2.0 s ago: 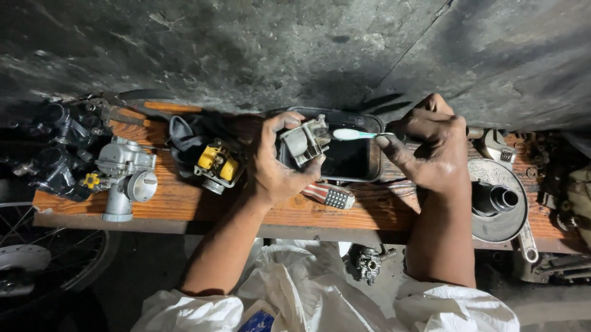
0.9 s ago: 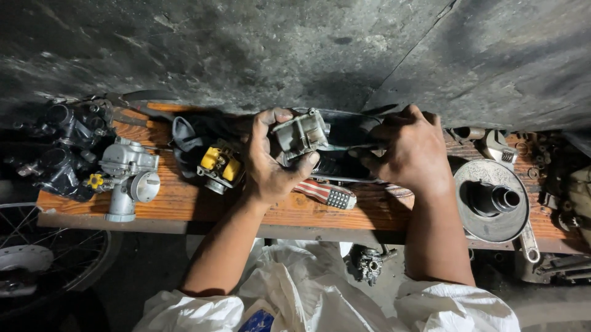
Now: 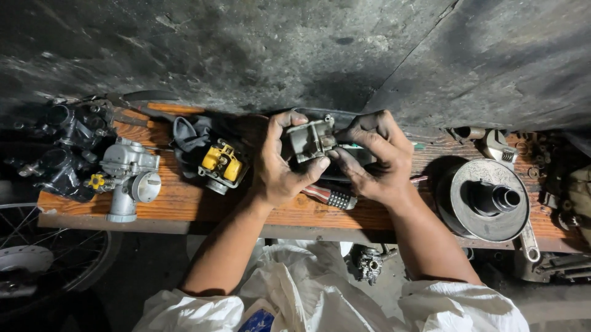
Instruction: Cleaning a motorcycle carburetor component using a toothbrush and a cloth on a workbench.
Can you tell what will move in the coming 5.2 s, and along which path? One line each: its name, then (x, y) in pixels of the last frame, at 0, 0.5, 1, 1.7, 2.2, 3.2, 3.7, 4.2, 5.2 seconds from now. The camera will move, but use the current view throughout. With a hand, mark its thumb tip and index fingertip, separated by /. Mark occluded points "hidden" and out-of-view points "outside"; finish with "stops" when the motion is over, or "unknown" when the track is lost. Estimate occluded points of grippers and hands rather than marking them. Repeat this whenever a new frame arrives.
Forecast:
silver carburetor float bowl: (311, 139) (308, 137) (308, 140) (288, 157) (280, 159) (256, 131) (270, 127) (280, 133) (284, 130)
dark grey cloth: (196, 139) (196, 139) (196, 139) (196, 139) (196, 139) (201, 123) (219, 101) (244, 111) (253, 119)
left hand: (323, 159)/(301, 121) (318, 157)/(295, 118) (324, 158)/(292, 122) (312, 179)/(281, 137) (285, 174)/(275, 132) (192, 138)/(194, 126) (182, 114)/(183, 95) (246, 154)/(240, 124) (270, 142)/(252, 132)
right hand: (339, 149)/(342, 140) (341, 145)/(346, 142) (337, 162)/(344, 130) (310, 176)/(315, 143) (284, 186)/(299, 140) (250, 158)/(275, 108) (261, 150)/(289, 108) (267, 144)/(295, 109) (269, 143)/(301, 112)

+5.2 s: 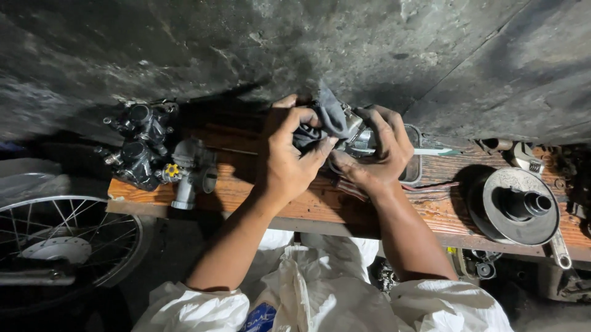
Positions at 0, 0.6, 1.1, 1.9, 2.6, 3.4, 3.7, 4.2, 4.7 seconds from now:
silver carburetor float bowl: (347, 127) (351, 128) (348, 135) (336, 133) (346, 124) (342, 147) (340, 149) (352, 143) (363, 118)
dark grey cloth: (321, 118) (295, 110) (315, 125) (299, 123) (311, 128) (326, 126) (318, 121) (330, 114) (337, 136)
left hand: (332, 139)/(318, 129) (301, 121)/(287, 115) (328, 134)/(313, 120) (305, 123)/(297, 117) (317, 140)/(304, 127) (331, 139)/(315, 128) (324, 128)/(308, 120) (328, 131)/(327, 107) (324, 157)/(347, 146)
right hand: (332, 138)/(364, 113) (341, 152)/(373, 115) (337, 163)/(355, 121) (337, 159)/(342, 114) (348, 147)/(354, 107) (335, 168)/(350, 122) (340, 174)/(352, 126) (343, 169)/(357, 116) (352, 142)/(383, 101)

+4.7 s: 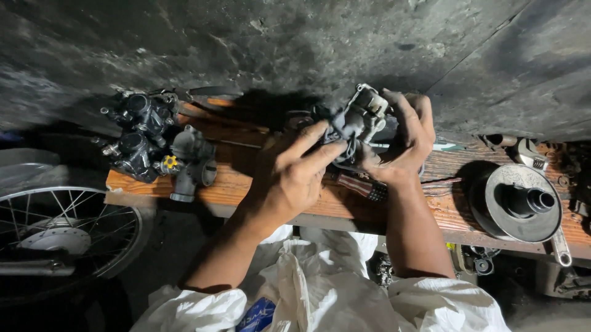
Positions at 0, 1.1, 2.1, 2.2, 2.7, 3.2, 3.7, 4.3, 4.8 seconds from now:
silver carburetor float bowl: (366, 111) (349, 126) (337, 123) (335, 138) (331, 141) (309, 116) (291, 109) (244, 124) (259, 126)
dark grey cloth: (340, 129) (347, 165) (424, 96) (411, 104) (366, 119) (375, 117) (332, 130) (271, 87) (261, 113)
left hand: (326, 151)/(349, 140) (360, 150)/(326, 109) (339, 153)/(317, 108) (344, 164)/(328, 122) (344, 164)/(326, 127) (308, 151)/(288, 121) (292, 141)/(272, 121) (244, 161)/(212, 148) (258, 150)/(242, 131)
right hand: (355, 136)/(387, 93) (350, 156)/(378, 105) (430, 111)/(463, 93) (418, 121)/(457, 98) (369, 140)/(372, 131) (379, 136)/(387, 124) (333, 152)/(338, 135) (282, 122)/(280, 81) (304, 117)/(309, 103)

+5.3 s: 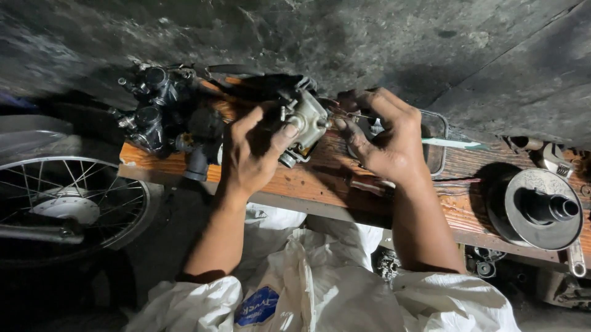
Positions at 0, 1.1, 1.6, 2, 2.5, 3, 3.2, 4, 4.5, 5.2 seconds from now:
silver carburetor float bowl: (304, 120) (300, 133) (302, 138) (305, 134) (302, 123) (315, 126) (337, 126) (319, 128) (299, 146) (298, 147)
left hand: (293, 127)/(289, 111) (287, 130)/(283, 123) (299, 136)/(294, 127) (301, 128)/(295, 135) (292, 123)/(269, 110) (329, 159)/(296, 115) (304, 145)/(297, 103) (309, 149)/(289, 130) (294, 172)/(271, 122) (295, 171)/(290, 120)
right hand: (338, 123)/(347, 108) (318, 172)/(305, 109) (302, 172)/(307, 104) (309, 160)/(313, 110) (313, 144)/(320, 110) (320, 157)/(337, 101) (332, 157)/(345, 98) (326, 157)/(330, 104) (309, 157)/(307, 125) (307, 163)/(307, 129)

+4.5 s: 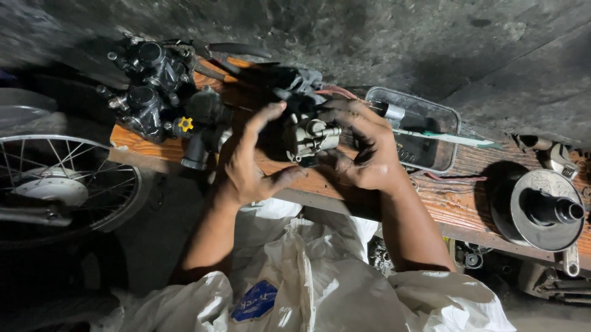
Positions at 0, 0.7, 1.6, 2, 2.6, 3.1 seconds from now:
left hand: (305, 166)/(282, 110) (304, 164)/(301, 108) (306, 157)/(291, 108) (310, 157)/(295, 112) (309, 156)/(297, 112) (309, 154)/(300, 110)
right hand: (322, 151)/(323, 116) (320, 157)/(321, 120) (318, 147)/(321, 116) (321, 147)/(323, 117) (338, 145)/(336, 126) (337, 145)/(339, 126)

